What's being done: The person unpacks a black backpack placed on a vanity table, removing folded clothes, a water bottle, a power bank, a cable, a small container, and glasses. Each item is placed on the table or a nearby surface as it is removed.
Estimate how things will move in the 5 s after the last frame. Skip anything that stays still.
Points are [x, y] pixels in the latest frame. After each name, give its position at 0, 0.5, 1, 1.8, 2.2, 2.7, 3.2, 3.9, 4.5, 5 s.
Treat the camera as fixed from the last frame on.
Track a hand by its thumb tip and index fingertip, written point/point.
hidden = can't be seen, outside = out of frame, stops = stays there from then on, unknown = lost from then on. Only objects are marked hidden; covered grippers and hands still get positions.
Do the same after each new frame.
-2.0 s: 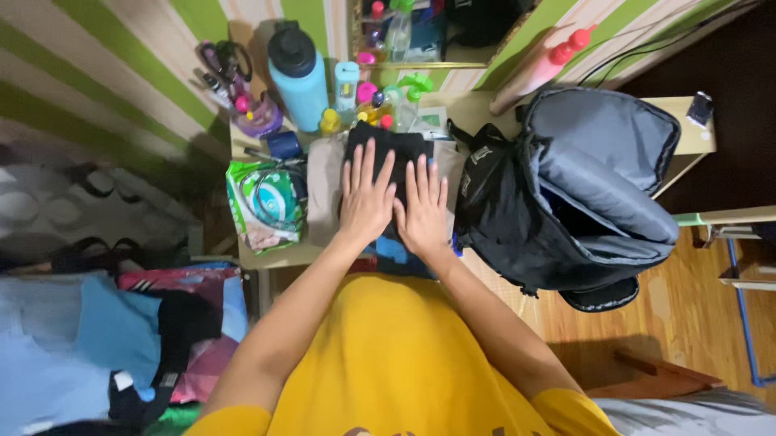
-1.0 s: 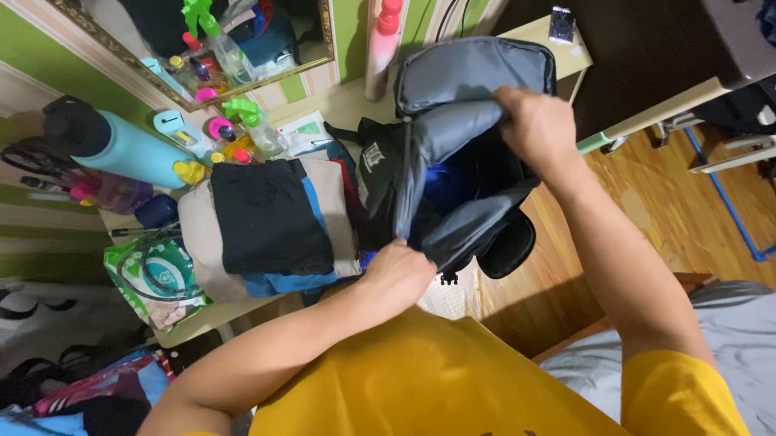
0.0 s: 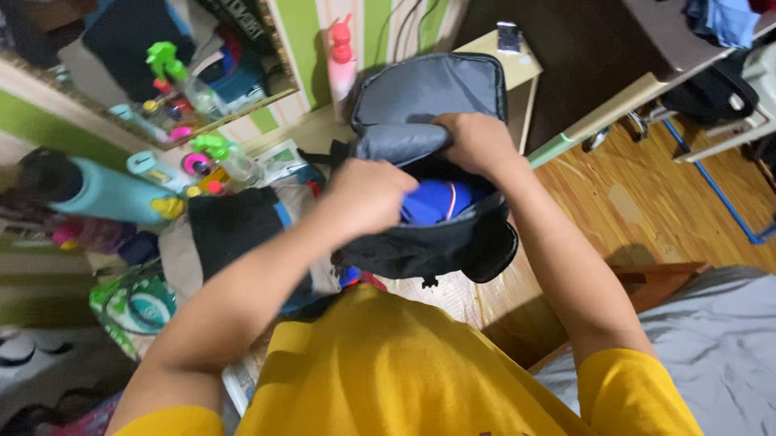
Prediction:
black backpack with gray lining: [424, 176] [383, 194] [274, 267] [274, 267] [274, 267] [274, 267] [274, 267] [274, 267] [274, 267] [353, 212]
blue shorts: [434, 202] [249, 131] [242, 213] [269, 266] [215, 228] [183, 244] [186, 216] [247, 224] [253, 230] [250, 234]
left hand: [391, 204]/[398, 197] [210, 190]/[219, 157] [212, 287]/[195, 245] [155, 265]/[184, 252] outside/[10, 236] outside/[6, 207] outside [187, 214]/[152, 177] [243, 243]/[224, 213] [382, 273]/[384, 265]
right hand: [440, 150]/[434, 127] [403, 176]/[391, 141] [289, 207]/[226, 211] [265, 240]/[234, 229] [317, 221]/[301, 212] [189, 221]/[172, 148] [203, 241]/[192, 209] [265, 218]/[273, 178] [243, 265]/[241, 233] [401, 233]/[380, 173]

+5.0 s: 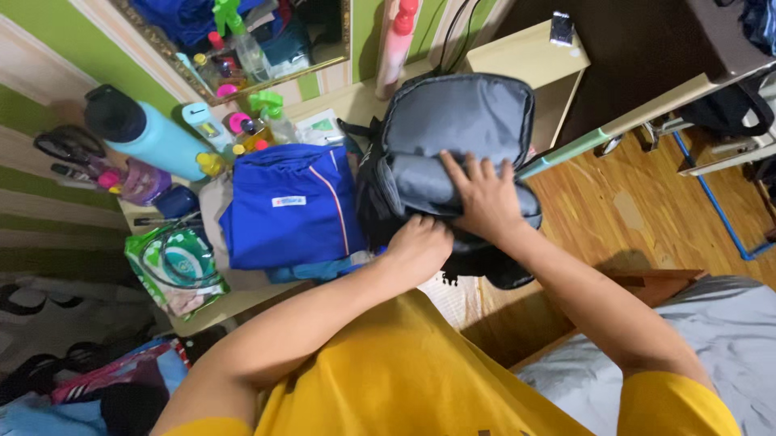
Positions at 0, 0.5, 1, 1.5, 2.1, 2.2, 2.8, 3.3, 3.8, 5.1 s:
black backpack with gray lining: [449, 179] [487, 152] [517, 137] [472, 178] [404, 210] [404, 210] [404, 210] [425, 211] [460, 150] [426, 151]
red and white shorts: hidden hidden hidden [322, 140] [202, 170] [227, 140] [347, 196] [284, 173] [270, 172] [313, 200]
left hand: [440, 248]/[441, 241] [463, 208]/[459, 207] [453, 197]/[452, 180] [269, 153]/[279, 102] [187, 201]/[168, 142] [248, 220]/[220, 159] [359, 224]/[325, 189] [274, 192]/[284, 170] [260, 188]/[272, 163] [390, 244]/[370, 202]
right hand: [458, 212]/[449, 151] [512, 128]/[505, 108] [511, 135]/[510, 113] [469, 171]/[463, 142] [414, 178]/[421, 148] [385, 179]/[355, 166] [386, 173]/[354, 164] [401, 276]/[450, 226] [502, 126]/[504, 117] [381, 203]/[329, 190]

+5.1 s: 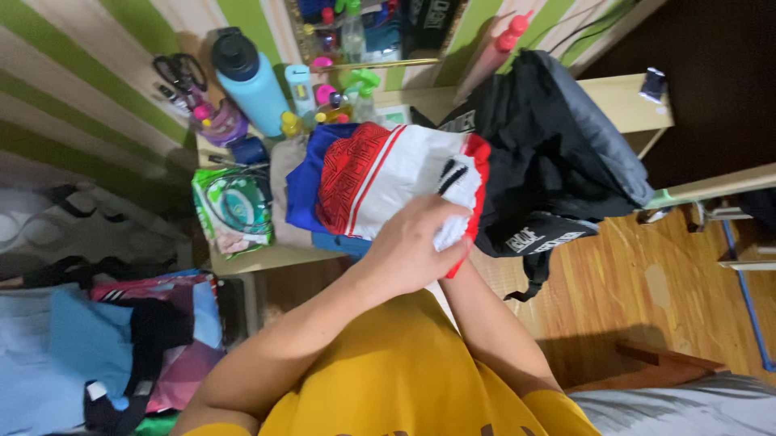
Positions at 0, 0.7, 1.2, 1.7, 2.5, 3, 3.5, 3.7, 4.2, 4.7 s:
black backpack with gray lining: [548, 157] [548, 157] [548, 157] [548, 157] [548, 157] [548, 157] [548, 157] [548, 157] [594, 165] [654, 172]
red and white shorts: [400, 182] [404, 205] [387, 206] [389, 253] [383, 269] [373, 263] [367, 176] [368, 177] [373, 167] [373, 167]
left hand: [467, 242]/[460, 198] [441, 291]/[450, 267] [394, 173]/[397, 142] [343, 236]/[352, 210] [344, 269]/[355, 232] [304, 244]/[306, 211] [359, 169]/[341, 128] [371, 183]/[363, 143] [476, 194]/[476, 164] [507, 115]/[493, 105]
right hand: [459, 203]/[410, 178] [426, 226]/[395, 200] [411, 197]/[375, 179] [421, 202]/[385, 204] [401, 254]/[370, 229] [443, 250]/[429, 222] [380, 183]/[399, 146] [370, 194]/[389, 154] [529, 236]/[553, 219] [631, 261]/[642, 251]

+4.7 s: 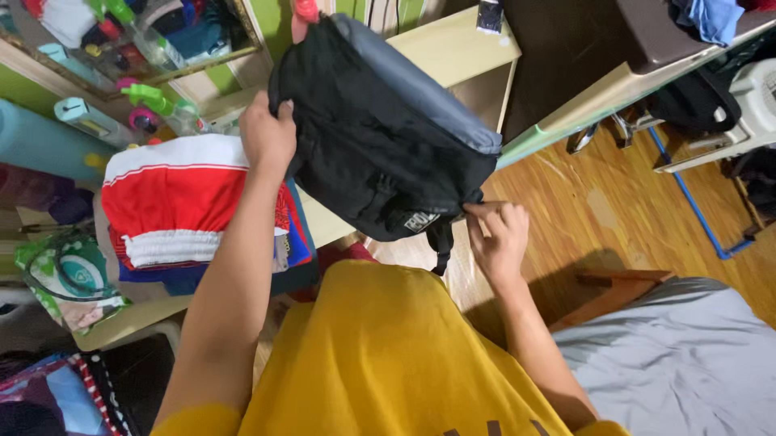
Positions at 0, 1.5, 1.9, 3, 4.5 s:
black backpack with gray lining: [382, 131] [434, 147] [447, 137] [463, 155] [393, 134]
left hand: [292, 99]/[275, 93] [438, 206]/[436, 201] [458, 222]/[451, 227] [470, 149]/[460, 142] [348, 181]/[316, 156]
right hand: [469, 215]/[470, 203] [479, 262]/[478, 250] [447, 234]/[449, 217] [465, 179]/[471, 158] [474, 152]/[474, 142]

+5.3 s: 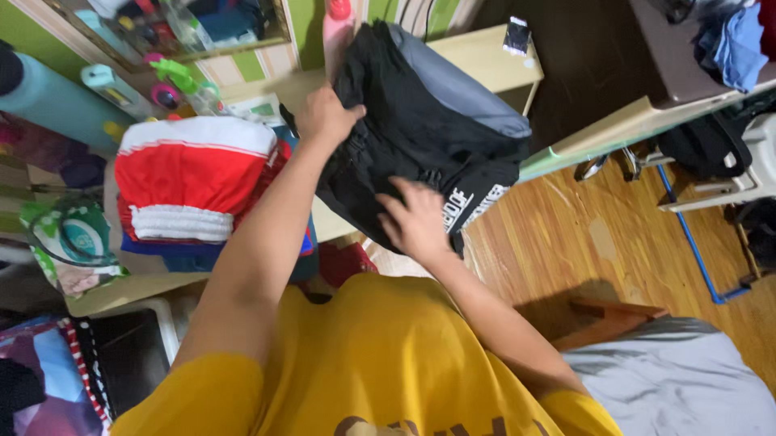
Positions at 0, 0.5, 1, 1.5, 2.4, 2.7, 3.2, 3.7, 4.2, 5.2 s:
black backpack with gray lining: [418, 139] [408, 140] [409, 138] [413, 126] [402, 152] [403, 152] [418, 153] [413, 147] [384, 155] [408, 147]
left hand: [364, 113]/[331, 97] [333, 186]/[333, 150] [343, 169]/[338, 166] [419, 224]/[417, 226] [345, 212]/[349, 213] [357, 195]/[352, 196] [388, 207]/[383, 207] [400, 185]/[399, 175] [145, 124]/[145, 113] [368, 201]/[366, 201]
right hand: [397, 217]/[393, 196] [450, 195]/[441, 183] [341, 153]/[332, 129] [351, 134]/[338, 106] [381, 204]/[378, 187] [377, 233]/[384, 219] [407, 219]/[423, 219] [419, 208]/[424, 207] [362, 211]/[365, 201] [384, 211]/[382, 208]

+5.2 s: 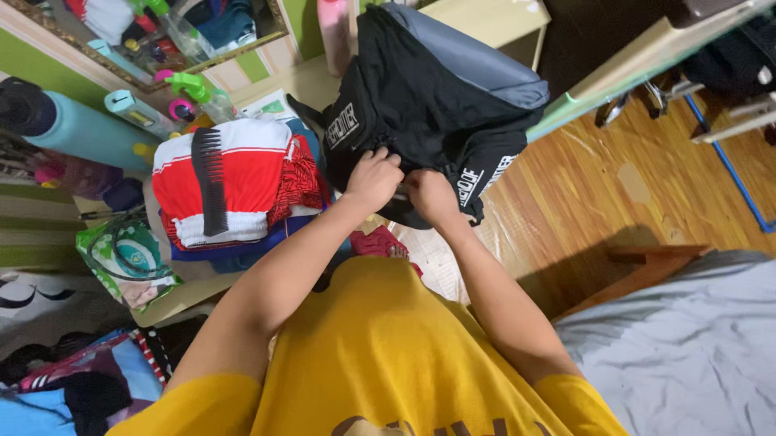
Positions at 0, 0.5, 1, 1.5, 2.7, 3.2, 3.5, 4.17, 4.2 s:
black backpack with gray lining: [430, 115] [422, 117] [407, 113] [407, 113] [407, 113] [407, 113] [407, 113] [411, 106] [412, 108]
light blue flat case: hidden [212, 140] [217, 178] [195, 177] stops
yellow-orange star-shaped toy: [374, 181] [374, 181] [387, 174] [404, 164] [125, 237] [91, 245] stops
dark sunglasses: hidden hidden hidden hidden [400, 165] [238, 178] [212, 174] [196, 160] [196, 160]
left hand: [394, 178]/[391, 177] [199, 160]/[193, 151] [220, 194]/[180, 194] [360, 170]/[350, 156] [103, 235]/[86, 221] [242, 209]/[236, 178] [221, 205]/[207, 179] [211, 180]/[188, 132] [245, 183]/[232, 145]
right hand: [410, 185]/[408, 183] [395, 180]/[393, 168] [386, 183]/[391, 175] [423, 142]/[422, 144] [423, 164]/[411, 160] [270, 150]/[242, 157] [251, 139]/[215, 142] [404, 203]/[409, 195] [413, 201]/[417, 195]

